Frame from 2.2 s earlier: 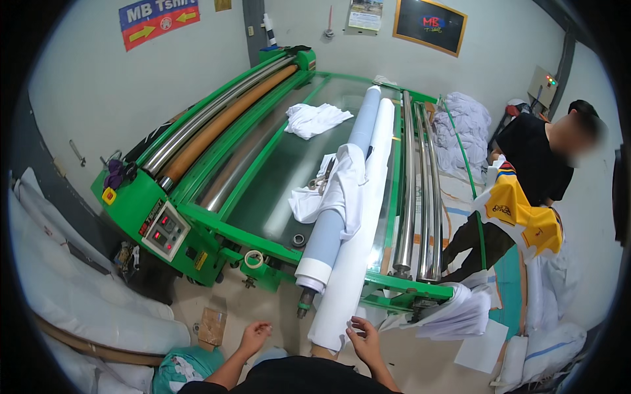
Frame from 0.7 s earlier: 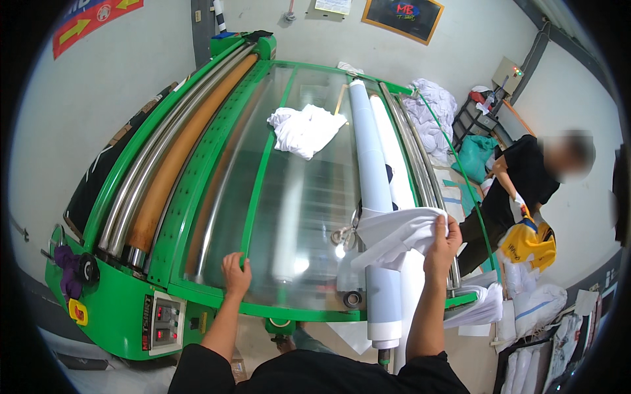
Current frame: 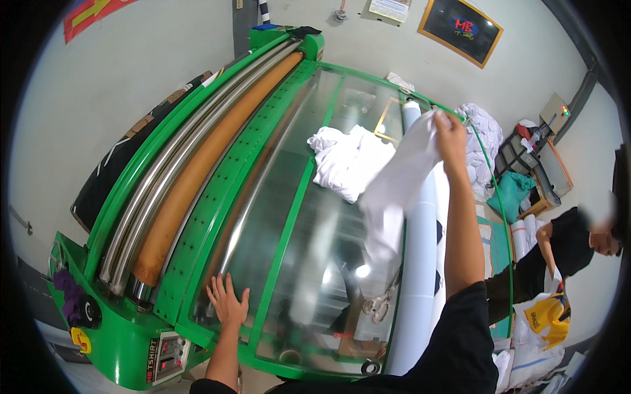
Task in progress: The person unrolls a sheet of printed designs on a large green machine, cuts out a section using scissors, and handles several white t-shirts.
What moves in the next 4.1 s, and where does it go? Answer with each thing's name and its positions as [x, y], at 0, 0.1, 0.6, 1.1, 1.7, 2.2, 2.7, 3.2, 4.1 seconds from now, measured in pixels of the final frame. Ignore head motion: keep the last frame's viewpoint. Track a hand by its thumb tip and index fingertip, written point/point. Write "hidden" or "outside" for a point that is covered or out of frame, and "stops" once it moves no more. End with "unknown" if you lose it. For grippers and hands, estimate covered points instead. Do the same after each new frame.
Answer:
white fabric piece: [399, 187] [399, 121] [347, 135] hidden hidden hidden hidden hidden hidden
bundle of white t-shirts: [347, 161] [347, 161] [343, 158] [337, 206] hidden hidden outside [498, 367] [547, 347]
left hand: [246, 290]/[227, 275] [243, 295]/[224, 279] [245, 297]/[226, 282] [241, 293]/[223, 278] [245, 291]/[230, 277] [247, 316]/[233, 303] [276, 383]/[260, 369] outside outside
right hand: [438, 114]/[442, 114] [440, 86]/[443, 90] [327, 187]/[349, 168] [332, 238]/[335, 228] unknown

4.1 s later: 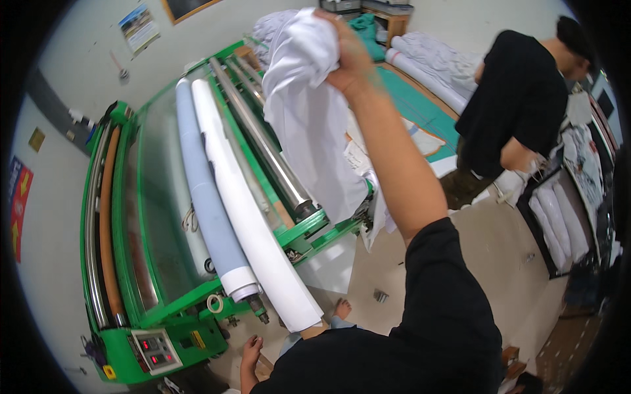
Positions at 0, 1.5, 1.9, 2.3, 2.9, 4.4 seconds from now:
bundle of white t-shirts: [308, 103] [338, 195] [345, 210] stops
roll of printed white paper: [242, 217] [242, 217] [242, 217] [242, 217] [244, 206] [174, 269]
left hand: [262, 339]/[256, 337] [278, 362]/[270, 362] [283, 374]/[276, 375] [281, 335]/[289, 334] [297, 309]/[320, 302] outside/[206, 382]
right hand: [320, 12]/[303, 17] [332, 183]/[349, 166] [320, 197]/[325, 192] [294, 254]/[303, 240] [308, 264]/[301, 266] [190, 194]/[178, 204]

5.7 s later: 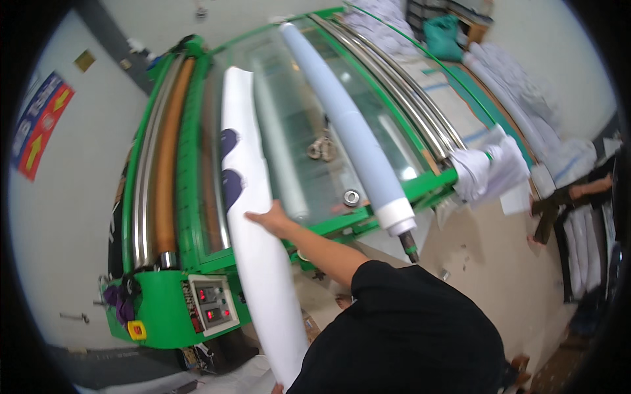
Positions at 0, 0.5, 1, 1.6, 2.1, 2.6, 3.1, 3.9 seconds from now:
roll of printed white paper: [251, 217] [253, 190] [258, 180] [251, 179] [222, 185] [235, 181] [241, 175] [244, 174]
left hand: [282, 371]/[284, 364] [281, 308]/[270, 303] [274, 311]/[265, 317] [277, 324]/[282, 315] [250, 309]/[246, 306] [255, 304]/[250, 299] [242, 299]/[243, 295] [233, 302]/[234, 312]
right hand: [248, 217]/[263, 205] [272, 201]/[274, 175] [289, 191]/[287, 170] [247, 218]/[255, 199] [233, 214]/[233, 197] [280, 199]/[273, 177] [310, 195]/[307, 174] [346, 207]/[342, 190]

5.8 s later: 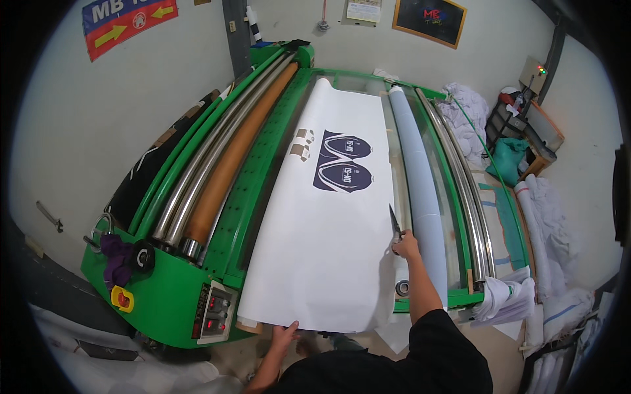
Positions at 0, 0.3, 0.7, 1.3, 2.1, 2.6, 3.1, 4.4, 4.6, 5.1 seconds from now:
roll of printed white paper: [320, 212] [322, 213] [329, 225] [337, 222] [337, 219] [336, 223] [339, 233] [335, 228] [335, 224] [335, 216]
large metal scissors: [397, 229] [405, 251] [402, 293] [422, 283] [441, 283] [349, 340] [320, 345] [310, 314] [312, 301] [318, 264]
left hand: [297, 322]/[294, 318] [311, 319]/[309, 317] [305, 319]/[303, 313] [302, 319]/[300, 312] [304, 315]/[299, 309] [308, 314]/[306, 312] [307, 317]/[302, 314] [302, 316]/[301, 311] [302, 315]/[302, 310] [297, 322]/[293, 313]
right hand: [399, 245]/[405, 233] [399, 258]/[408, 243] [384, 313]/[403, 307] [397, 299]/[418, 291] [424, 304]/[444, 294] [356, 361]/[353, 340] [326, 365]/[323, 347] [307, 330]/[310, 316] [311, 314]/[312, 301] [315, 277]/[317, 267]

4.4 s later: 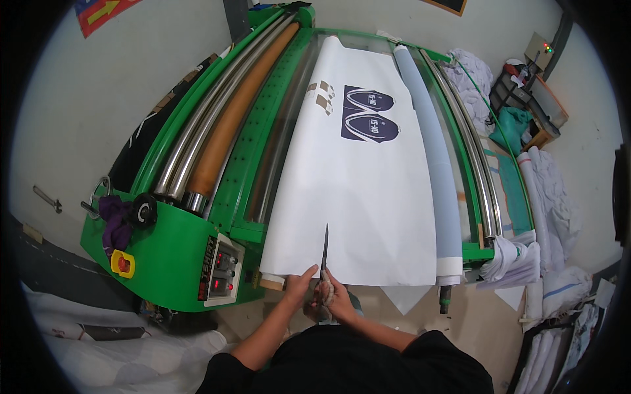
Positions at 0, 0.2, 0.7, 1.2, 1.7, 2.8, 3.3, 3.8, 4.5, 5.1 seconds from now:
roll of printed white paper: [347, 172] [346, 168] [345, 163] [345, 162] [346, 159] [331, 153] [327, 142] [335, 149] [323, 181] [316, 184]
large metal scissors: [324, 264] [326, 250] [329, 213] [331, 182] [333, 163] [340, 109] [341, 92] [372, 163] [361, 232] [342, 259]
left hand: [315, 267]/[312, 263] [315, 267]/[314, 261] [310, 275]/[304, 266] [307, 283]/[303, 280] [305, 287]/[303, 286] [296, 295]/[296, 296] [288, 298]/[294, 303] [269, 307]/[272, 310] [249, 350]/[261, 347] [244, 362]/[249, 358]
right hand: [321, 282]/[323, 268] [325, 264]/[324, 252] [327, 224]/[328, 216] [331, 191]/[329, 186] [330, 171]/[329, 168] [339, 110]/[332, 116] [338, 89]/[332, 95] [369, 188]/[381, 165] [365, 258]/[374, 232] [337, 285]/[345, 263]

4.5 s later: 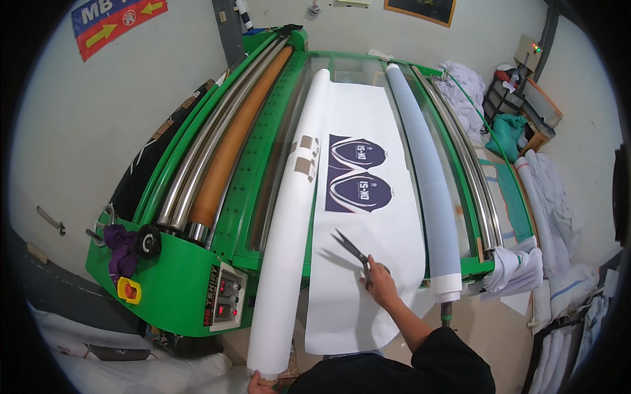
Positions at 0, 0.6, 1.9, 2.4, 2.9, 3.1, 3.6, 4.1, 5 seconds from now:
roll of printed white paper: [320, 207] [314, 210] [317, 182] [316, 177] [312, 177] [312, 176] [313, 168] [307, 165] [303, 172]
large metal scissors: [359, 256] [341, 283] [325, 182] [324, 167] [322, 164] [324, 159] [328, 131] [334, 102] [400, 165]
left hand: [254, 371]/[266, 369] [249, 383]/[254, 379] [345, 295]/[332, 274] [346, 292]/[333, 273] [339, 279]/[322, 255] [340, 278]/[320, 258] [342, 280]/[321, 261] [327, 300]/[320, 286] [339, 273]/[323, 256]
right hand: [364, 280]/[372, 256] [337, 308]/[345, 286] [328, 185]/[319, 190] [323, 172]/[317, 176] [320, 168]/[319, 168] [321, 162]/[321, 164] [327, 129]/[325, 135] [331, 100]/[330, 107] [401, 184]/[405, 170]

